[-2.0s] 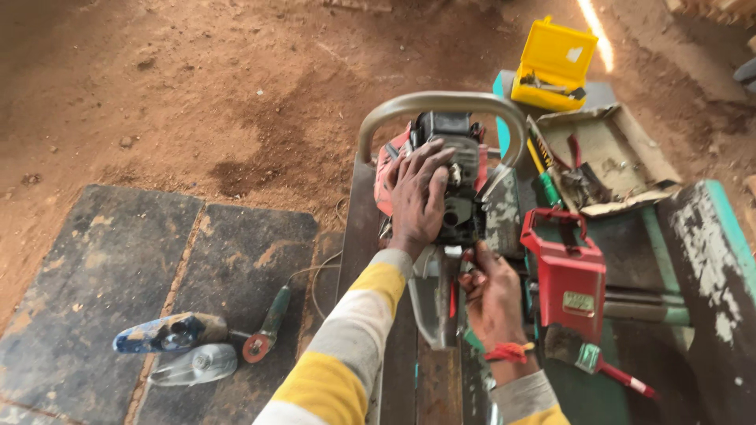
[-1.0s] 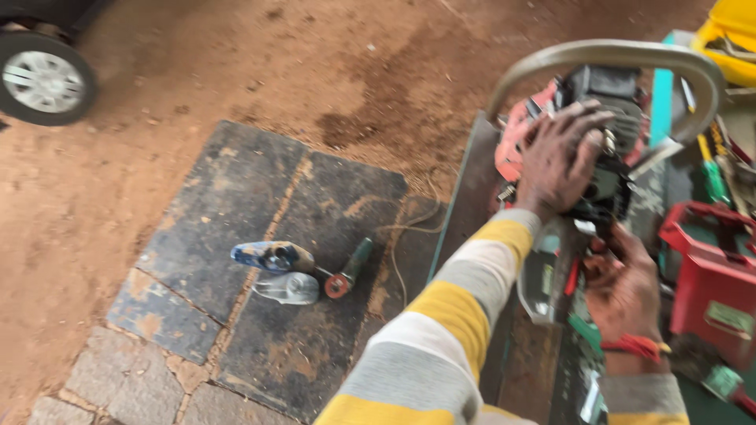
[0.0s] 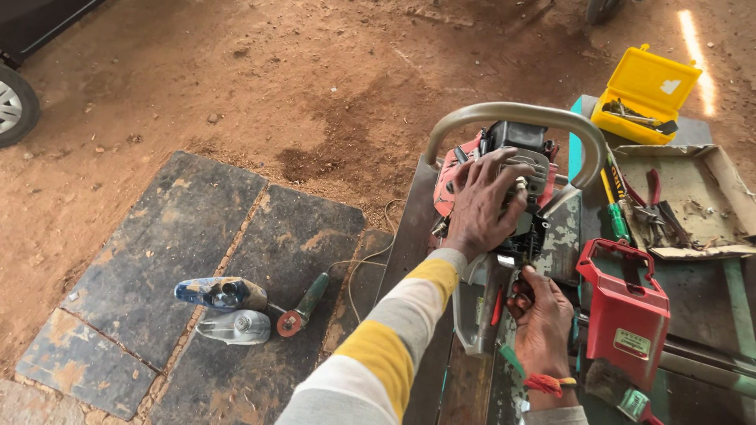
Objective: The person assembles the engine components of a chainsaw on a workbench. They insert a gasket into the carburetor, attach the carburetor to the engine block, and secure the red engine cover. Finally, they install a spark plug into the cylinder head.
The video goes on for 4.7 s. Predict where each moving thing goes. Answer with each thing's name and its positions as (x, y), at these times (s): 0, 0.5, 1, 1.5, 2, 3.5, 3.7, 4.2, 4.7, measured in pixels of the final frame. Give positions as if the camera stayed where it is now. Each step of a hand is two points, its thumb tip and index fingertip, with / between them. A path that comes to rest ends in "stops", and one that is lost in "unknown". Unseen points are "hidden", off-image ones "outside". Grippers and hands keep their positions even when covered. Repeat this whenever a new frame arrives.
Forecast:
left hand: (524, 198)/(528, 174) (527, 236)/(535, 231) (520, 232)/(536, 236) (520, 235)/(533, 239) (528, 233)/(534, 233) (535, 236)/(533, 233) stops

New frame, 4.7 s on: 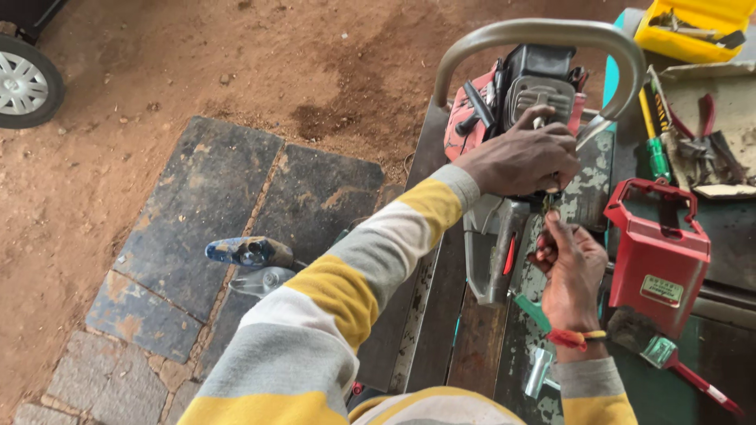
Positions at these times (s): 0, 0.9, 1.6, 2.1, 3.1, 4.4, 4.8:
left hand: (559, 183)/(555, 184) (554, 194)/(554, 194) (541, 184)/(549, 195) (539, 193)/(543, 200) (531, 206)/(541, 199) (537, 206)/(546, 199) (537, 212)/(548, 199)
right hand: (554, 218)/(553, 233) (558, 219)/(548, 232) (562, 227)/(548, 236) (561, 216)/(563, 216) (553, 223)/(555, 213) (553, 227)/(553, 229) (551, 225)/(546, 231)

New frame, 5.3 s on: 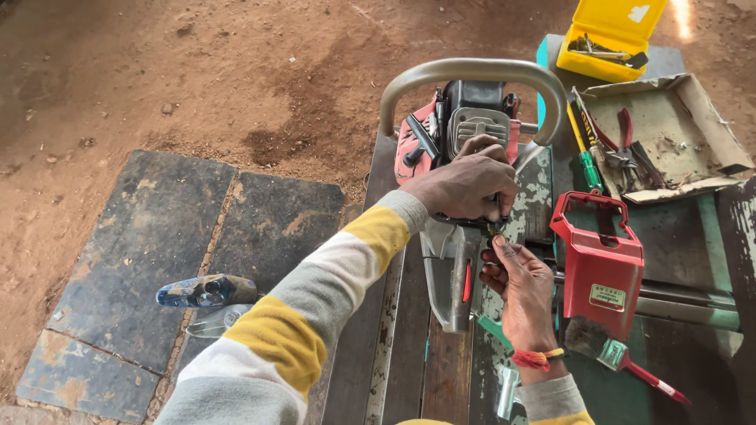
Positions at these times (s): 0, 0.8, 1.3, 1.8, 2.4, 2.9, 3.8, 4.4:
left hand: (493, 217)/(500, 213) (495, 218)/(498, 213) (494, 221)/(499, 216) (497, 195)/(515, 199) (490, 220)/(501, 214) (488, 227)/(499, 221) (443, 216)/(434, 175) (435, 213)/(430, 172)
right hand: (500, 242)/(497, 246) (499, 243)/(490, 248) (501, 241)/(493, 249) (509, 241)/(495, 245) (498, 239)/(492, 247) (498, 231)/(492, 241) (518, 247)/(519, 238) (515, 237)/(515, 232)

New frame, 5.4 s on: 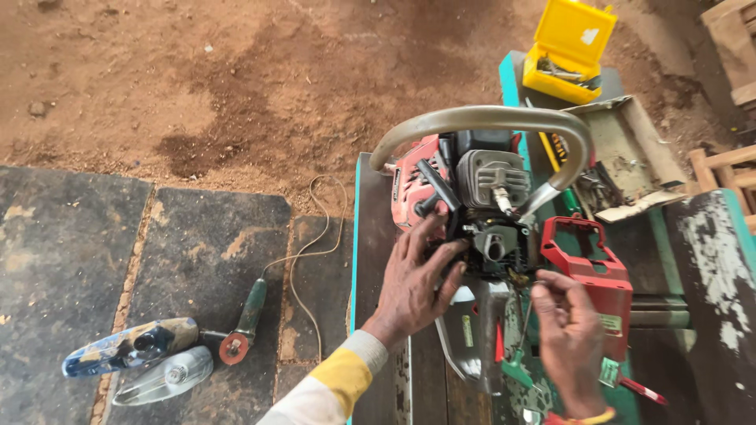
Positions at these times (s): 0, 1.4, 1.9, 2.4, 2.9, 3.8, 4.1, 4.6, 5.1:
left hand: (461, 268)/(462, 242) (465, 284)/(469, 240) (465, 281)/(469, 239) (483, 282)/(500, 249) (527, 251)/(530, 256) (510, 256)/(519, 256) (508, 258)/(518, 255) (513, 247)/(522, 254) (515, 246)/(522, 255)
right hand: (538, 289)/(541, 276) (470, 297)/(469, 311) (472, 298)/(471, 310) (507, 291)/(490, 290) (529, 283)/(516, 281) stops

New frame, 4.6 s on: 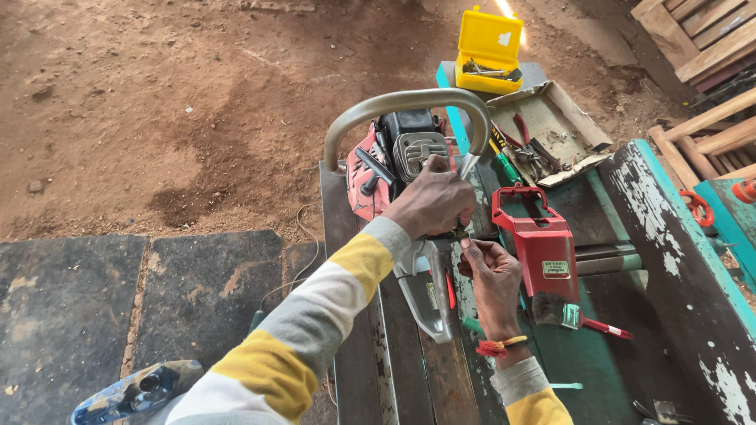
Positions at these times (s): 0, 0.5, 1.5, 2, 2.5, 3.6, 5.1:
red plastic engine cover: (539, 243) (539, 243) (534, 226) (539, 227) (539, 233) (527, 229) (519, 247)
black spark plug cap with lead: hidden hidden hidden hidden hidden (378, 232) (429, 232)
left hand: (453, 217)/(460, 220) (455, 215)/(461, 221) (463, 242)/(461, 223) (465, 249)/(462, 249) (460, 251)/(462, 246) (389, 244)/(377, 217) (422, 212)/(414, 229)
right hand: (467, 242)/(464, 246) (467, 243)/(466, 244) (513, 258)/(566, 231) (510, 270)/(578, 227) (519, 276)/(586, 228) (500, 267)/(579, 232) (419, 251)/(426, 221)

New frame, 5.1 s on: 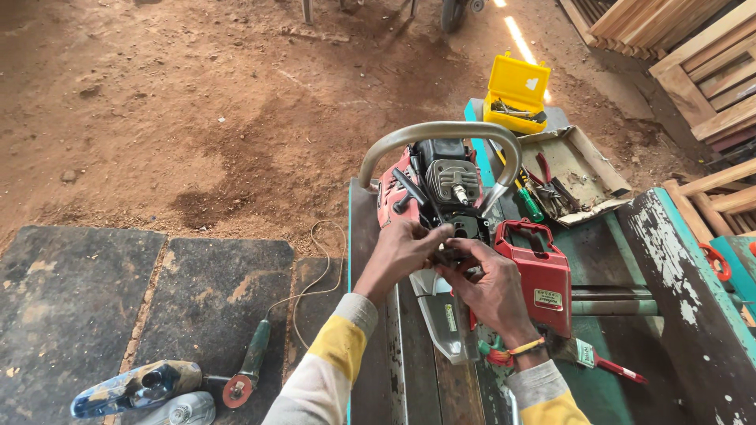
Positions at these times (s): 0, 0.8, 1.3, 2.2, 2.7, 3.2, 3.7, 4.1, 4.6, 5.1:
black spark plug cap with lead: (450, 251) (493, 223) (485, 234) (482, 236) (464, 248) (446, 254) (463, 201) (426, 221) (385, 243) hidden
left hand: (445, 232)/(434, 248) (437, 223)/(437, 231) (442, 229)/(435, 239) (444, 240)/(426, 233) (440, 240)/(423, 232) (433, 240)/(427, 232) (436, 238)/(433, 239) (419, 219)/(418, 213) (401, 248)/(394, 230) (432, 255)/(437, 245)
right hand: (440, 269)/(448, 241) (503, 225)/(502, 213) (496, 233)/(497, 223) (493, 242)/(494, 223) (474, 261)/(477, 247) (433, 263)/(456, 248) (475, 202)/(478, 202) (404, 256)/(408, 231) (429, 265)/(441, 255) (438, 267)/(443, 258)

